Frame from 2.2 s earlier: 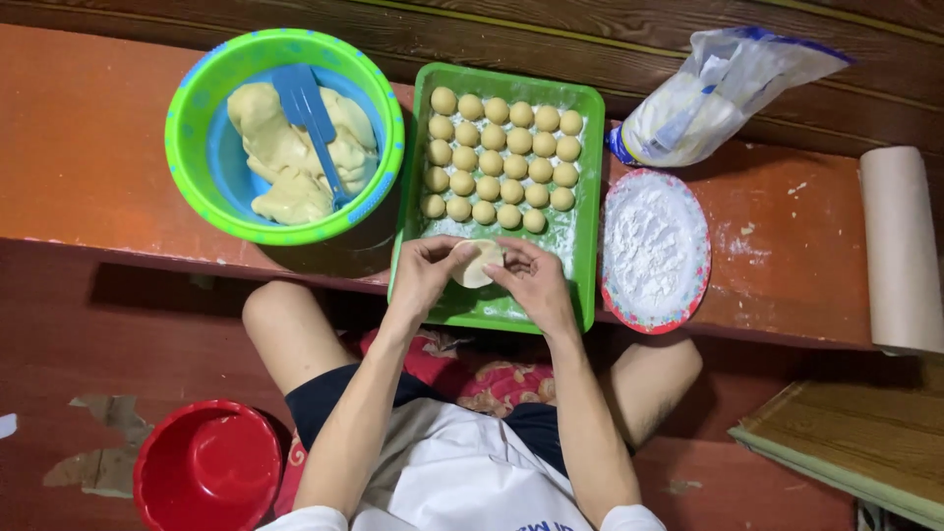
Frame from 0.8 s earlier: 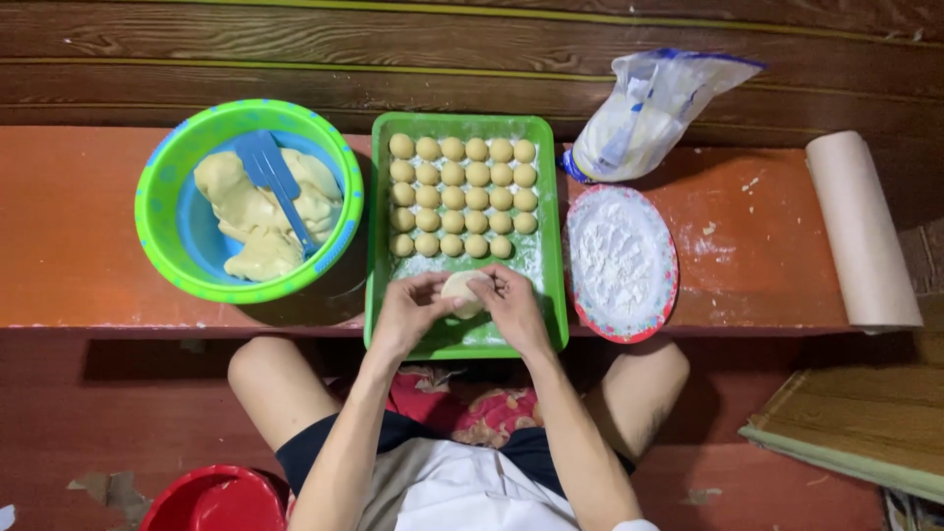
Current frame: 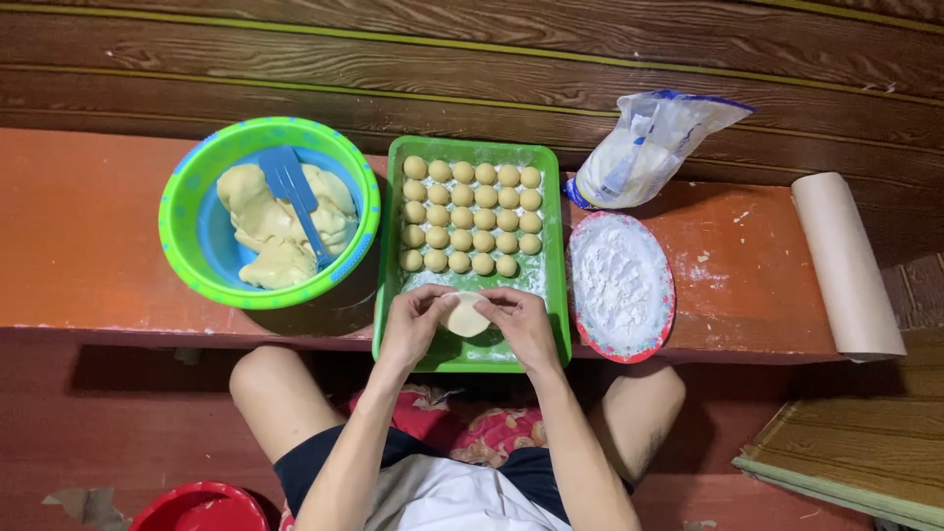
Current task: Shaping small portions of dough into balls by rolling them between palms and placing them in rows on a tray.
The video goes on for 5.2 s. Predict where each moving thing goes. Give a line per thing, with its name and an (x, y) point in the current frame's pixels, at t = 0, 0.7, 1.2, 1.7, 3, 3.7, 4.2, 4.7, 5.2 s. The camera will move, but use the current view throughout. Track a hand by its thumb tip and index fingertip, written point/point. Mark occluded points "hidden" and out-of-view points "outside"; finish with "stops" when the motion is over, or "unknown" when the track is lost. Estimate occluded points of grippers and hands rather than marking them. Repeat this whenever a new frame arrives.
right hand: (475, 305)/(476, 292) (475, 303)/(472, 293) (476, 304)/(480, 289) (483, 298)/(484, 286) (477, 307)/(488, 277) (471, 314)/(478, 285) (476, 304)/(475, 292) stops

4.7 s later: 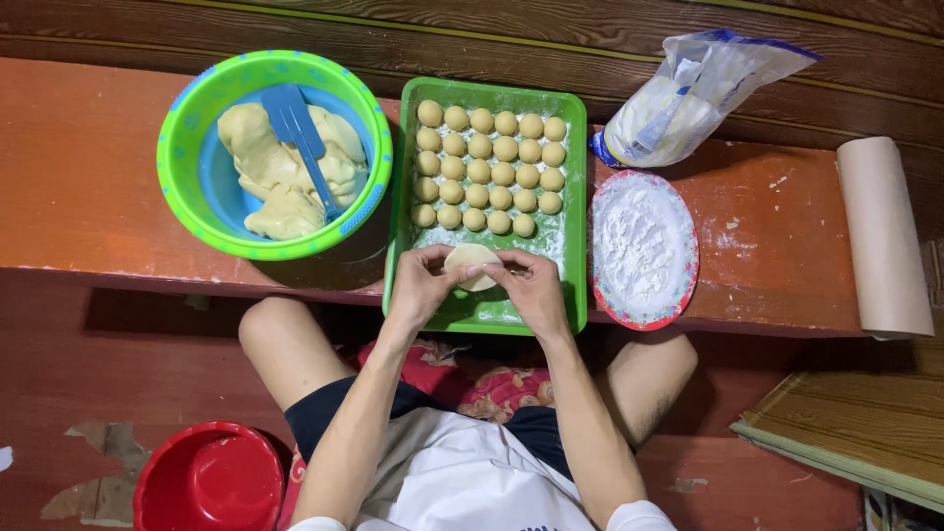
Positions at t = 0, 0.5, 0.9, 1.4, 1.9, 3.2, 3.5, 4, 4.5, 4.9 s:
left hand: (482, 271)/(471, 253) (471, 256)/(469, 249) (467, 259)/(464, 247) (470, 262)/(467, 249) (470, 256)/(469, 251) (480, 280)/(472, 255) (465, 258)/(466, 247) (482, 278)/(473, 259) (479, 263)/(471, 260) (470, 251)/(471, 248)
right hand: (481, 268)/(484, 255) (484, 267)/(488, 254) (479, 272)/(482, 250) (477, 268)/(480, 254) (478, 272)/(483, 255) (489, 255)/(503, 228) (479, 269)/(493, 236) (487, 258)/(503, 230) (489, 260)/(494, 235) (478, 268)/(490, 235)

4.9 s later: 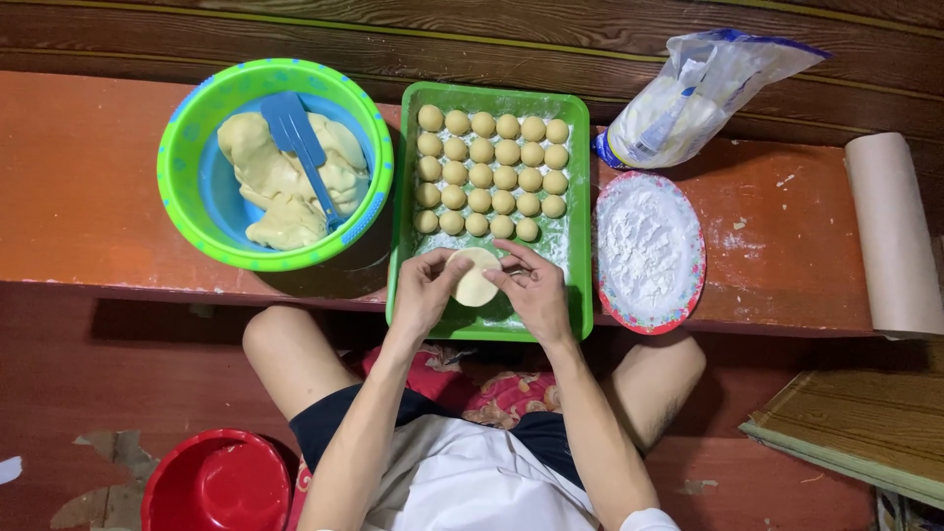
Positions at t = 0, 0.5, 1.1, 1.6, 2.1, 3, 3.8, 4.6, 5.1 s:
left hand: (474, 261)/(475, 257) (479, 274)/(470, 263) (471, 266)/(467, 240) (456, 256)/(460, 246) (478, 262)/(470, 248) (452, 280)/(514, 230) (482, 272)/(468, 236) (463, 271)/(469, 254) (482, 365)/(485, 297)
right hand: (482, 278)/(494, 244) (508, 257)/(502, 246) (501, 263)/(501, 240) (483, 273)/(488, 245) (505, 257)/(504, 246) (532, 276)/(522, 226) (491, 264)/(494, 261) (512, 273)/(514, 251) (537, 282)/(526, 267)

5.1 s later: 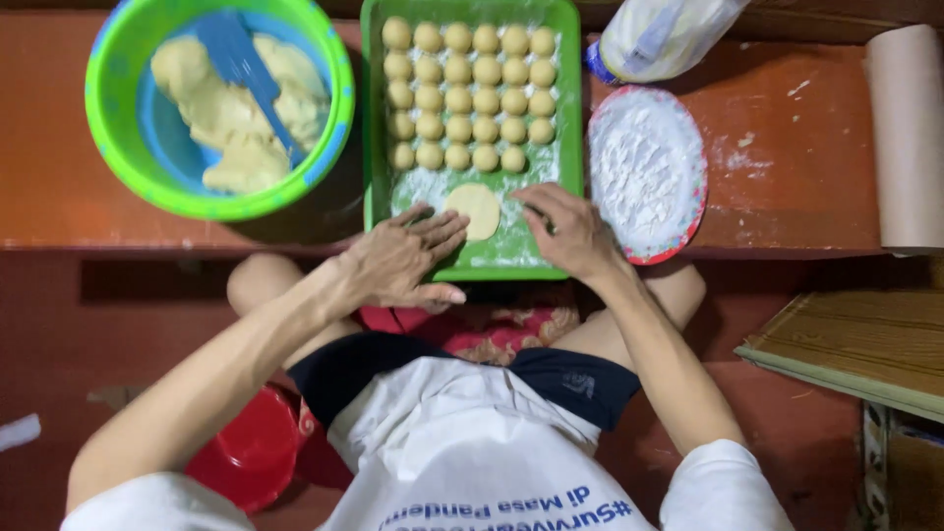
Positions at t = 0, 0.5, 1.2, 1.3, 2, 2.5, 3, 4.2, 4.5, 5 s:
small piece of pale yellow dough: (472, 211) (472, 211) (478, 204) (478, 200) (468, 208) (465, 209) (470, 211) (483, 217) (486, 218) (509, 218)
left hand: (466, 302)/(467, 231) (481, 322)/(492, 228) (496, 307)/(505, 216) (495, 310)/(506, 214) (457, 290)/(433, 199) (455, 283)/(425, 197) (466, 292)/(439, 208) (492, 222)/(498, 212) (499, 206)/(497, 196) (509, 203)/(516, 203)
right hand: (522, 211)/(508, 195) (527, 206)/(514, 193) (525, 202)/(514, 190) (526, 202)/(515, 192) (482, 248)/(464, 211) (456, 243)/(443, 204) (476, 257)/(464, 231) (548, 216)/(526, 218) (549, 219)/(526, 216) (483, 238)/(513, 192)

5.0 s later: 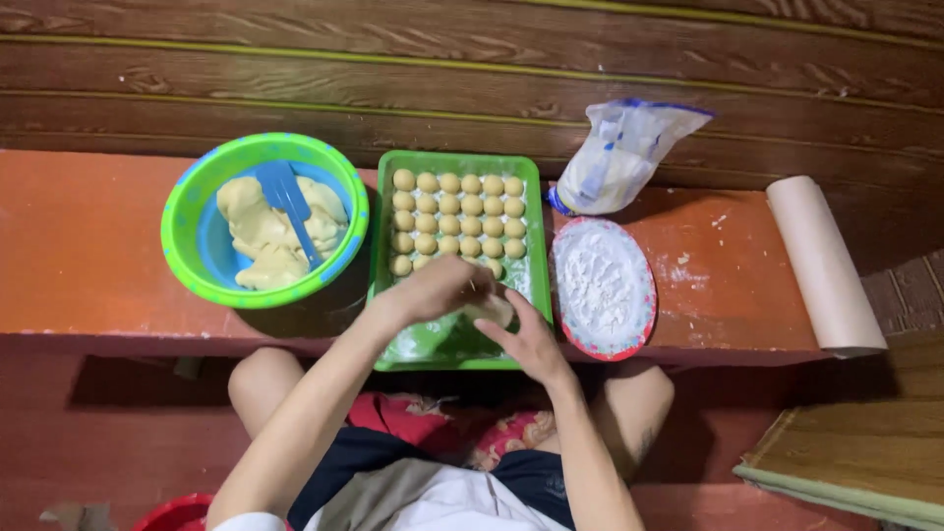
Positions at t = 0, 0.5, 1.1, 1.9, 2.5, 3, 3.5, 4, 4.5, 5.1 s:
small piece of pale yellow dough: (490, 311) (480, 293) (467, 295) (444, 310) (430, 295) (428, 297) (428, 301) (420, 294) stops
left hand: (490, 299)/(496, 299) (466, 285)/(465, 283) (457, 296)/(455, 278) (362, 267)/(451, 246) (343, 282)/(430, 238) (342, 279)/(423, 236) (342, 282)/(426, 239) (338, 285)/(406, 236) (339, 286)/(404, 238) (348, 275)/(416, 237)
right hand: (466, 323)/(493, 290) (487, 276)/(486, 264) (484, 283)/(485, 278) (446, 285)/(444, 262) (435, 317)/(433, 306) (424, 313)/(438, 294) (409, 318)/(463, 258) (437, 317)/(454, 287) (422, 316)/(446, 277) (424, 306)/(442, 261)

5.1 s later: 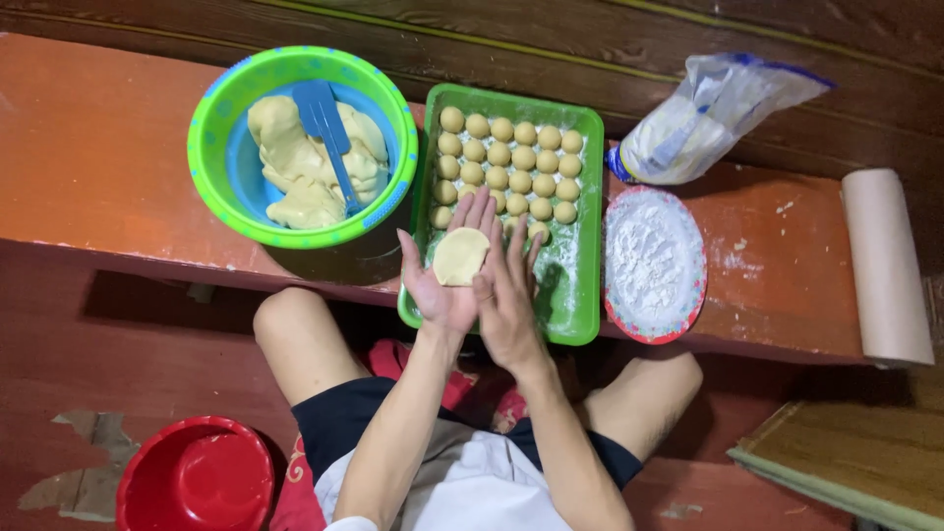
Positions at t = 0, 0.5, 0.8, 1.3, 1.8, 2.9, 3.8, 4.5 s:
small piece of pale yellow dough: (460, 257) (466, 263) (464, 266) (488, 279) (476, 281) (472, 277) (467, 267) (466, 271)
left hand: (393, 226)/(468, 191) (422, 222)/(486, 199) (420, 226)/(490, 206) (451, 221)/(536, 237) (431, 226)/(521, 230) (394, 244)/(487, 213) (386, 248)/(475, 202) (376, 245)/(467, 203)
right hand: (475, 271)/(495, 222) (483, 273)/(482, 237) (475, 284)/(468, 249) (498, 268)/(489, 246) (489, 290)/(472, 262) (441, 307)/(479, 302) (443, 286)/(484, 292) (458, 286)/(485, 278)

